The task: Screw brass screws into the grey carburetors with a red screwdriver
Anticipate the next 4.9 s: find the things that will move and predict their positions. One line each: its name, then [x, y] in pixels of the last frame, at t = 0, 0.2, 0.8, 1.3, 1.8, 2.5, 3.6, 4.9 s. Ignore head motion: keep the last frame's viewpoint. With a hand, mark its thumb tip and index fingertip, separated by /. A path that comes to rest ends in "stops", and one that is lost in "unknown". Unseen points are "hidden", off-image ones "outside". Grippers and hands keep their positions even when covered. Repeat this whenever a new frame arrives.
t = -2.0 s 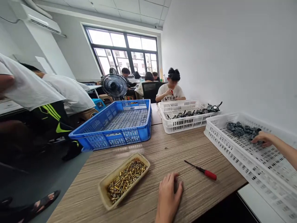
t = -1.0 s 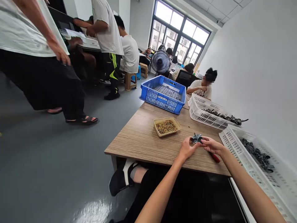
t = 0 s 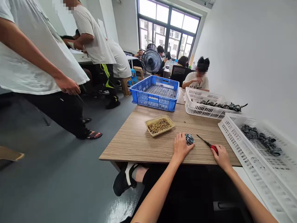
left hand: [193, 143]/[187, 136] [194, 142]/[186, 135] [154, 128]/[155, 128] [155, 131]/[156, 130] [155, 128]/[155, 127] [156, 128]/[156, 128] [155, 129]/[156, 128] [168, 127]/[168, 127]

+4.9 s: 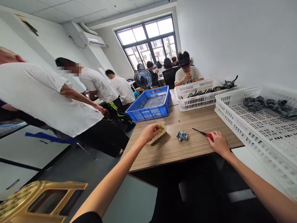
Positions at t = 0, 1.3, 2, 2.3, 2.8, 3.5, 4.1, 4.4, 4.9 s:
grey carburetor: [182, 136] [182, 136] [181, 135] [182, 135] [183, 133] [188, 134] [190, 138] stops
brass screw: [159, 129] [172, 137] [166, 134] [166, 134] [167, 134] [168, 134] [168, 134] [169, 134] hidden
left hand: [158, 131]/[160, 131] [171, 135]/[172, 136] [167, 135]/[168, 135] [167, 135]/[168, 135] [168, 135]/[168, 135] [169, 135]/[170, 134] [170, 135]/[170, 135] [171, 136]/[172, 135] [190, 137]/[192, 138]
right hand: [208, 137]/[208, 135] [208, 136]/[208, 133] [177, 140]/[178, 131] [179, 140]/[180, 134] [180, 131]/[180, 130] [190, 136]/[188, 131] [194, 140]/[189, 132] [205, 140]/[203, 134] [216, 139]/[215, 134]

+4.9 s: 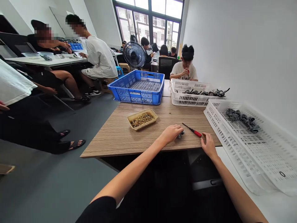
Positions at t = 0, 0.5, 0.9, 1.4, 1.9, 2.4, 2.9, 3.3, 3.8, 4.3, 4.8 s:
grey carburetor: [180, 134] [179, 135] [179, 134] [179, 134] [180, 132] [177, 130] [174, 131] [172, 131] stops
left hand: [180, 131]/[182, 133] [179, 132]/[182, 133] [179, 133]/[182, 133] [178, 133]/[181, 133] [179, 133]/[181, 133] [176, 131]/[178, 131] [177, 132]/[176, 126] [177, 134]/[171, 122] [176, 133]/[173, 126] stops
right hand: [201, 137]/[201, 133] [201, 138]/[201, 133] [201, 138]/[200, 133] [201, 138]/[201, 133] [201, 138]/[200, 133] [194, 133]/[195, 133] [199, 129]/[196, 126] [198, 131]/[193, 127] [198, 131]/[193, 129] [193, 133]/[192, 132] [192, 134]/[192, 131]

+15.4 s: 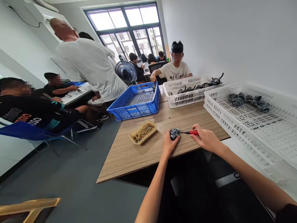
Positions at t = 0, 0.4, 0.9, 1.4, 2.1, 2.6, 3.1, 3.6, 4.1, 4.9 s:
red-handled screwdriver: [188, 133] [189, 131] [188, 133] [188, 133] [189, 132] [188, 133] [189, 132] [189, 132] [189, 132] [194, 123]
right hand: [191, 134]/[193, 131] [193, 133]/[195, 131] [192, 134]/[194, 133] [192, 136]/[192, 133] [192, 134]/[195, 132] [193, 135]/[193, 133] [193, 135]/[193, 132] [192, 135]/[193, 133] [192, 133]/[194, 132] [196, 127]/[195, 124]

